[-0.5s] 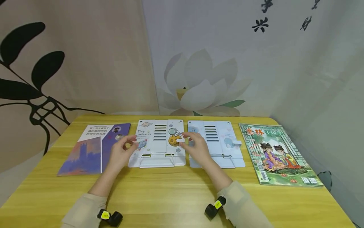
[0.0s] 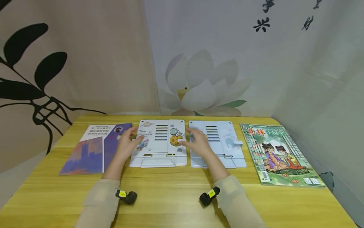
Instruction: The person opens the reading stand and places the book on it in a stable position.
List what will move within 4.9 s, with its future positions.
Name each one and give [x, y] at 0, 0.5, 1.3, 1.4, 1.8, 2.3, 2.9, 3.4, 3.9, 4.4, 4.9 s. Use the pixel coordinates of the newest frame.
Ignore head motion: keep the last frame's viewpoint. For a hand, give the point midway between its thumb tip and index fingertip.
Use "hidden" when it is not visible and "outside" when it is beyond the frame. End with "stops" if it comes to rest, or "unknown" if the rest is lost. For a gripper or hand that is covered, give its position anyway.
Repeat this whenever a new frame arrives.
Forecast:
white reading stand with space cartoons: [160, 142] [160, 143] [160, 140] [160, 139] [159, 136] [159, 135] [158, 136] [155, 140] [152, 144] [152, 151] [150, 151]
left hand: [137, 131] [140, 135] [140, 135] [140, 134] [139, 131] [137, 125] [134, 120] [133, 118] [137, 114] [147, 117] [147, 119]
right hand: [179, 135] [177, 139] [177, 138] [177, 138] [178, 135] [181, 128] [183, 125] [179, 134] [168, 149] [156, 155] [149, 157]

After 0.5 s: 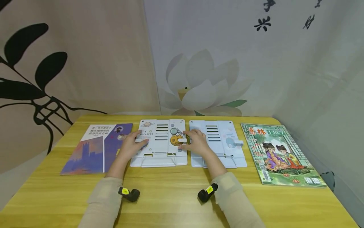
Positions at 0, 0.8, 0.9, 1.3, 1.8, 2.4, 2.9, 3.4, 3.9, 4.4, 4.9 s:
white reading stand with space cartoons: [160, 142] [161, 139] [161, 138] [160, 136] [159, 135] [158, 136] [155, 140] [153, 144] [152, 151] [151, 151] [148, 152]
left hand: [141, 135] [141, 134] [141, 134] [140, 130] [138, 125] [135, 120] [134, 117] [138, 114] [147, 117] [148, 119] [142, 118]
right hand: [177, 139] [178, 138] [178, 137] [178, 135] [181, 127] [183, 125] [179, 133] [169, 148] [157, 155] [150, 157] [164, 156]

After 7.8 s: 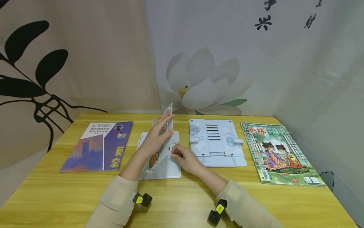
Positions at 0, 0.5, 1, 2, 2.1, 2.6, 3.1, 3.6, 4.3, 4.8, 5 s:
white reading stand with space cartoons: [160, 149] [159, 145] [159, 144] [156, 148] [156, 148] [158, 144] [159, 135] [159, 131] stops
left hand: [170, 122] [168, 113] [171, 107] [151, 110] [148, 111] [138, 115] [137, 109] [137, 106] [114, 120] [83, 124] [77, 128]
right hand: [169, 155] [170, 150] [167, 145] [174, 140] [177, 138] [181, 122] [180, 111] [179, 106] [165, 124] [132, 146] [122, 152]

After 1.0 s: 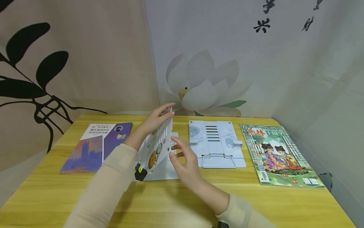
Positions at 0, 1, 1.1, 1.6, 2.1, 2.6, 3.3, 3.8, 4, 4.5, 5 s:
white reading stand with space cartoons: [158, 145] [155, 149] [156, 149] [157, 145] [159, 136] [158, 131] stops
left hand: [171, 108] [150, 111] [148, 112] [138, 116] [137, 110] [136, 107] [114, 121] [83, 125] [77, 129] [72, 140] [74, 143]
right hand: [166, 146] [174, 141] [176, 139] [181, 123] [179, 112] [178, 107] [165, 125] [132, 147] [122, 153] [116, 153] [115, 154]

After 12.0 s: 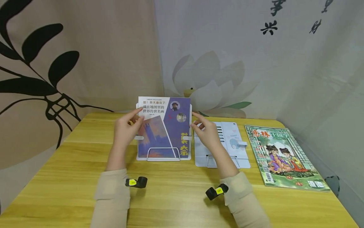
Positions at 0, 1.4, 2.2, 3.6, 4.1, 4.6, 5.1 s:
left hand: [140, 112] [204, 145] [206, 160] [208, 153] [210, 142] [206, 138] [204, 138]
right hand: [189, 119] [228, 147] [231, 159] [233, 156] [240, 140] [234, 137] [234, 139]

